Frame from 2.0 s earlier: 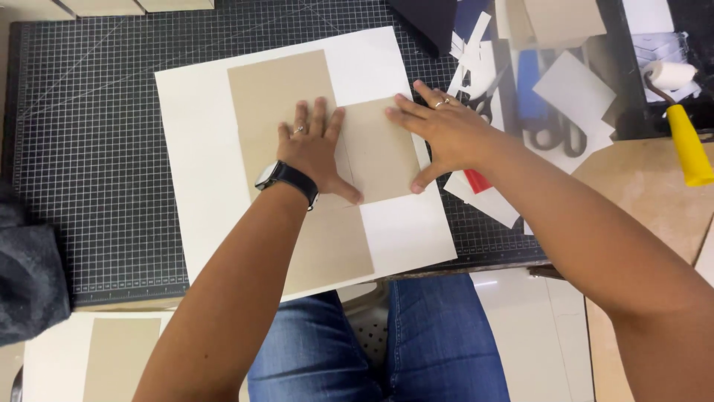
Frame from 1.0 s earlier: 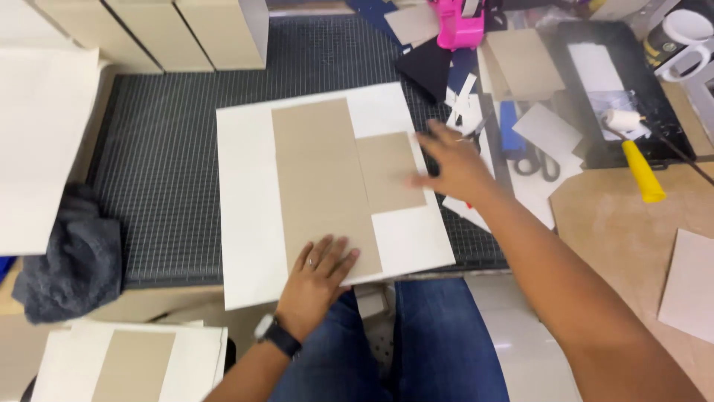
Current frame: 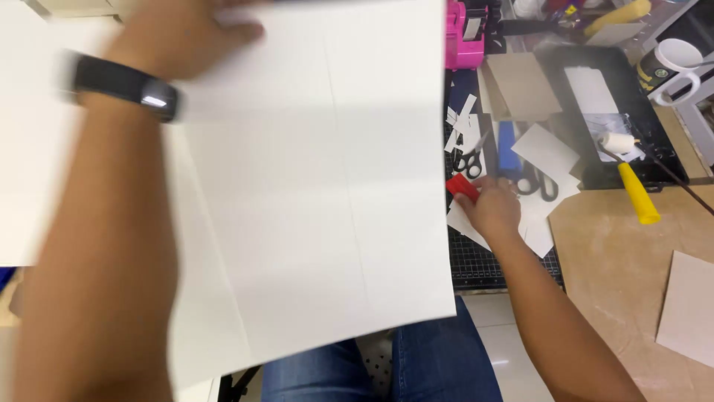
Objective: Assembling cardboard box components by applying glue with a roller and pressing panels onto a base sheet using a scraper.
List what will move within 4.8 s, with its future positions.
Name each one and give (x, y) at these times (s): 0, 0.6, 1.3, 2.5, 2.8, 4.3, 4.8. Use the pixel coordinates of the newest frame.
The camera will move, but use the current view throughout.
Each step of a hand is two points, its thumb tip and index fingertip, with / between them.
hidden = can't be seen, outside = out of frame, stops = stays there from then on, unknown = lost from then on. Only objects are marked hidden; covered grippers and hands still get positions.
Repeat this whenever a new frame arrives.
large white sheet with glued cardboard panels: (296, 168) (308, 206) stops
red plastic scraper: (464, 189) (380, 221) (368, 224) (359, 156) (384, 201) (421, 219) (409, 172)
left hand: (249, 19)/(220, 7) (344, 198)/(340, 173) (339, 211)/(331, 186) (341, 211)/(335, 186) (347, 210)/(337, 184) (388, 205)/(371, 176) (388, 204)/(371, 175)
right hand: (459, 194)/(476, 186) (387, 226)/(381, 218) (377, 229)/(369, 224) (369, 166)/(362, 161) (393, 210)/(387, 206) (418, 224)/(431, 232) (404, 180)/(419, 186)

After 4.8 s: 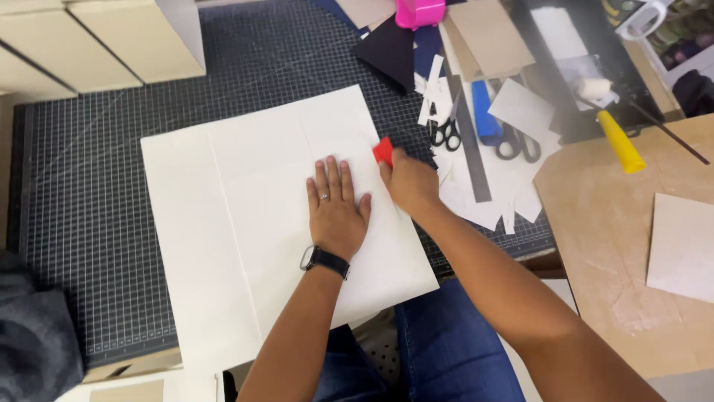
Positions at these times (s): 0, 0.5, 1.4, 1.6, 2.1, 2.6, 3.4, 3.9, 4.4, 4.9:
red plastic scraper: (386, 159) (403, 209) (346, 139) (355, 139) (334, 146) (337, 159) (358, 248) (346, 228) (356, 260) (362, 260)
left hand: (369, 197)/(344, 167) (367, 197)/(342, 166) (335, 190)/(319, 161) (323, 188)/(302, 161) (322, 188)/(301, 160) (318, 188)/(301, 162) (310, 187)/(297, 159) (319, 213)/(306, 184) stops
right hand: (381, 166)/(397, 169) (398, 209)/(414, 211) (351, 141)/(351, 139) (356, 142)/(356, 136) (337, 149)/(334, 144) (341, 159)/(342, 156) (367, 239)/(364, 237) (359, 233)/(345, 230) (371, 250)/(358, 251) (378, 252)/(368, 251)

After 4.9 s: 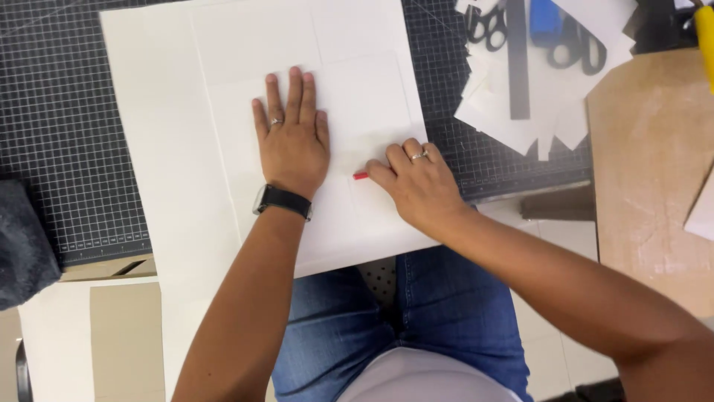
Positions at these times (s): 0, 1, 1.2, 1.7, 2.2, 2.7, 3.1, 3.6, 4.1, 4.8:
red plastic scraper: (371, 173) (374, 78) (374, 138) (369, 148) (341, 92) (334, 62) (357, 141) (364, 168) (337, 72) (376, 47)
left hand: (320, 111)/(306, 72) (323, 115)/(310, 76) (324, 114)/(310, 75) (322, 115)/(310, 78) (312, 118)/(299, 78) (312, 116)/(299, 79) (312, 115)/(299, 77) (311, 114)/(298, 76) (314, 116)/(299, 78) (323, 122)/(321, 85)
right hand: (391, 165)/(379, 163) (383, 84)/(375, 81) (379, 140)/(370, 136) (375, 152)/(369, 145) (346, 101)/(341, 98) (340, 66)/(334, 62) (362, 150)/(358, 145) (373, 167)/(369, 165) (347, 79)/(342, 76) (391, 55)/(384, 50)

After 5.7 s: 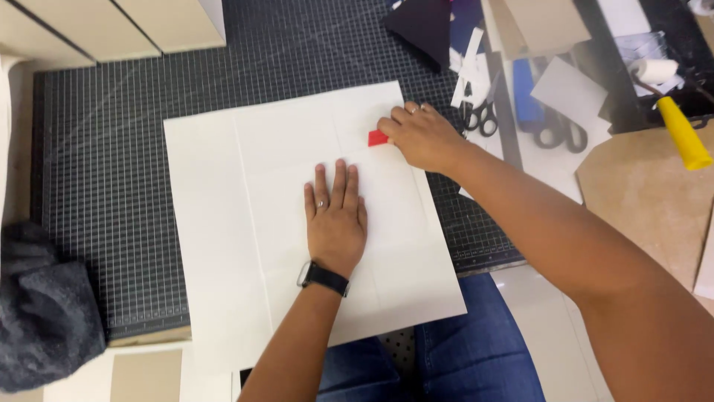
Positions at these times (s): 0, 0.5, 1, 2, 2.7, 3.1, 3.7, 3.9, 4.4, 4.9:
red plastic scraper: (385, 136) (362, 143) (390, 140) (425, 231) (426, 200) (410, 142) (402, 198) (414, 237) (401, 245) (425, 219)
right hand: (390, 145)/(386, 135) (372, 148)/(366, 143) (402, 148)/(395, 140) (436, 232)/(429, 227) (423, 213)/(439, 206) (407, 161)/(423, 156) (413, 202)/(409, 200) (425, 239)/(424, 236) (409, 247)/(407, 244) (438, 224)/(432, 219)

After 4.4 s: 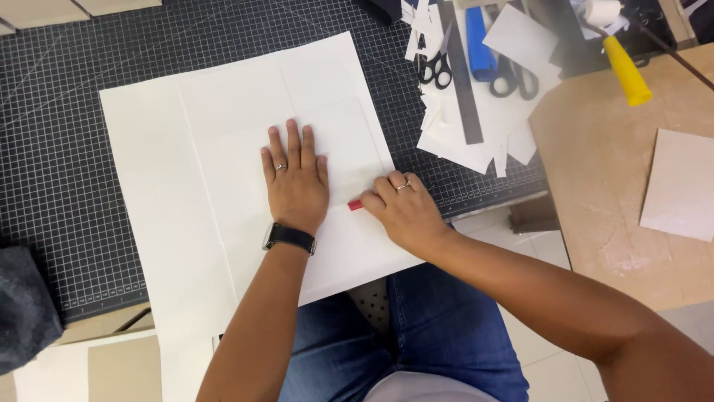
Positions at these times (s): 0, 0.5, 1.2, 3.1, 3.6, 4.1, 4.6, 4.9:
red plastic scraper: (364, 202) (387, 175) (339, 94) (453, 100) stops
small rectangular cardboard panel: (683, 184) (683, 184) (683, 184) (683, 184) (686, 184) outside (704, 184) (605, 205)
right hand: (369, 201)/(368, 199) (397, 177)/(392, 173) (345, 99)/(339, 91) outside outside outside outside (662, 229)/(645, 174)

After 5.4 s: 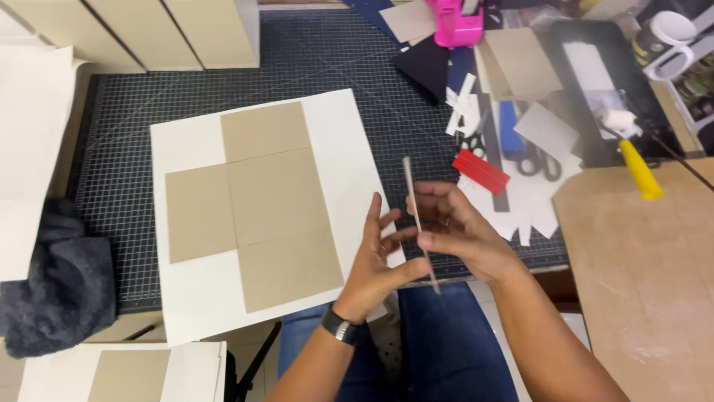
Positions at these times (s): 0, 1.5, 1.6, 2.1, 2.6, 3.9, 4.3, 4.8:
small rectangular cardboard panel: (421, 224) (363, 167) stops
left hand: (433, 270)/(373, 198) (330, 181)/(329, 156) stops
right hand: (418, 243)/(419, 186) (335, 183)/(364, 147) (335, 182)/(364, 147) (333, 182)/(363, 147) (332, 182)/(363, 148) (343, 185)/(363, 146) stops

